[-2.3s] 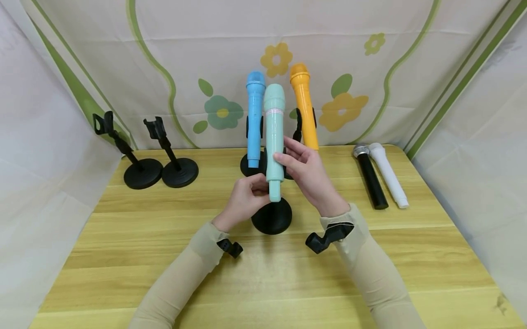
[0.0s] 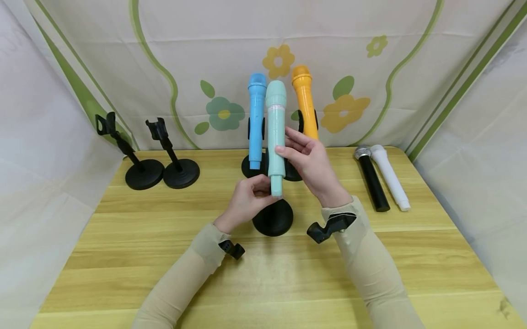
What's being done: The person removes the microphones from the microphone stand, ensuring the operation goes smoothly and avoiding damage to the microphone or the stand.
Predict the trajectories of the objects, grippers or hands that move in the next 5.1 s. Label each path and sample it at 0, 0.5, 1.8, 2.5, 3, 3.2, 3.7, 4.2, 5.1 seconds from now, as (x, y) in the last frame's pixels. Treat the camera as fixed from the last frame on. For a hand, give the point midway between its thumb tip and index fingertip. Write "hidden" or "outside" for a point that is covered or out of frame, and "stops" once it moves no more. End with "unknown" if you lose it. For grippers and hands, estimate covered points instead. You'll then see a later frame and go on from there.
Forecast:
mint green microphone: (277, 138) (277, 134) (278, 129) (277, 126) (291, 103) (301, 98) (327, 89) (344, 96) (352, 134)
black microphone stand: (274, 202) (275, 199) (275, 196) (274, 194) stops
right hand: (280, 136) (280, 131) (281, 127) (281, 124) (293, 105) (304, 99) (329, 93) (345, 103) (355, 139)

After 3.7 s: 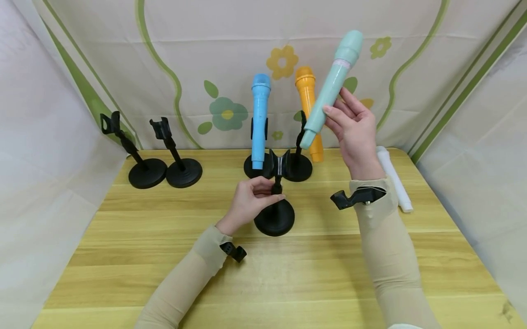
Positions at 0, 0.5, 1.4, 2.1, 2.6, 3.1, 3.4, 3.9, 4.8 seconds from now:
mint green microphone: (331, 90) (348, 97) (356, 135) (356, 164) (354, 175) (354, 179) stops
right hand: (333, 94) (349, 104) (358, 140) (362, 166) (361, 175) (360, 179) stops

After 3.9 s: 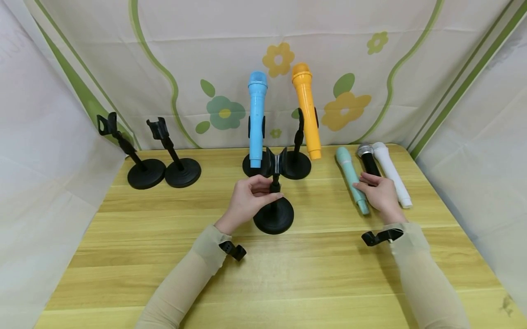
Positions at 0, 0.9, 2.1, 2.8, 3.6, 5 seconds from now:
right hand: (360, 177) (361, 177) (358, 164) (344, 155) (297, 167) (276, 173)

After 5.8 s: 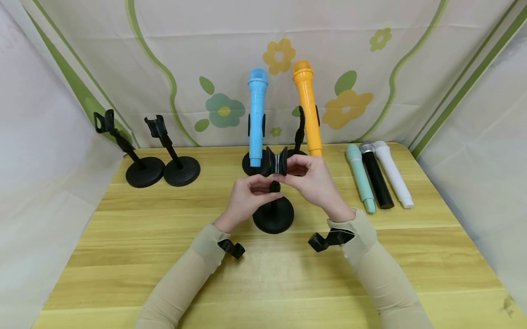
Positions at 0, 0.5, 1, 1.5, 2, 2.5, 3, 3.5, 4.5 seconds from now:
black microphone stand: (275, 189) (275, 190) (274, 192) (275, 191) (274, 191) (272, 191) (249, 187) (224, 178) (210, 148)
left hand: (278, 190) (279, 190) (278, 191) (277, 192) (277, 192) (275, 191) (251, 184) (224, 173) (208, 139)

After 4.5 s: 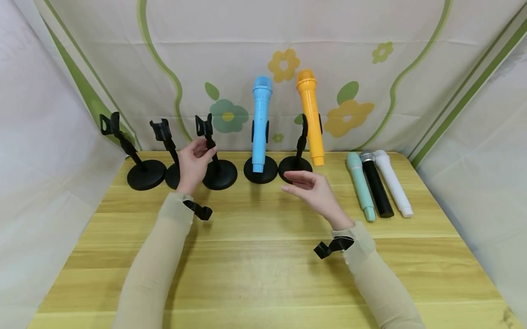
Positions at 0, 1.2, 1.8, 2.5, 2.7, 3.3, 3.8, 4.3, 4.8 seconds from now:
blue microphone: (260, 124) (260, 124) (260, 124) (260, 124) (260, 124) (260, 125) (265, 131) (272, 153) (274, 176)
black microphone stand: (260, 157) (260, 157) (260, 157) (260, 157) (261, 158) (261, 158) (267, 165) (272, 186) (272, 204)
left hand: (212, 143) (224, 157) (253, 158) (262, 147) (263, 147) (257, 149) (263, 154) (270, 174) (270, 196)
right hand: (286, 181) (322, 176) (330, 163) (303, 144) (297, 144) (293, 146) (293, 148) (291, 158) (287, 170)

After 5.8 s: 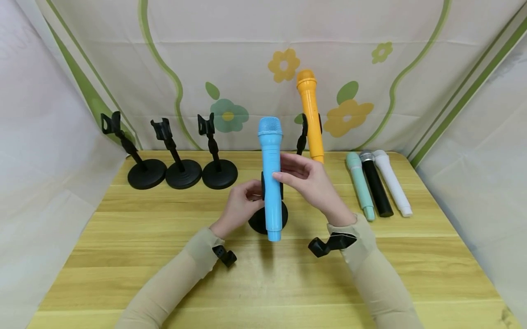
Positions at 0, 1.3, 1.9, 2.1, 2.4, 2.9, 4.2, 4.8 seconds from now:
blue microphone: (272, 178) (272, 178) (271, 173) (271, 169) (272, 161) (272, 154) stops
right hand: (276, 164) (271, 161) (272, 156) (272, 152) (272, 144) (272, 137) (274, 157) (275, 163)

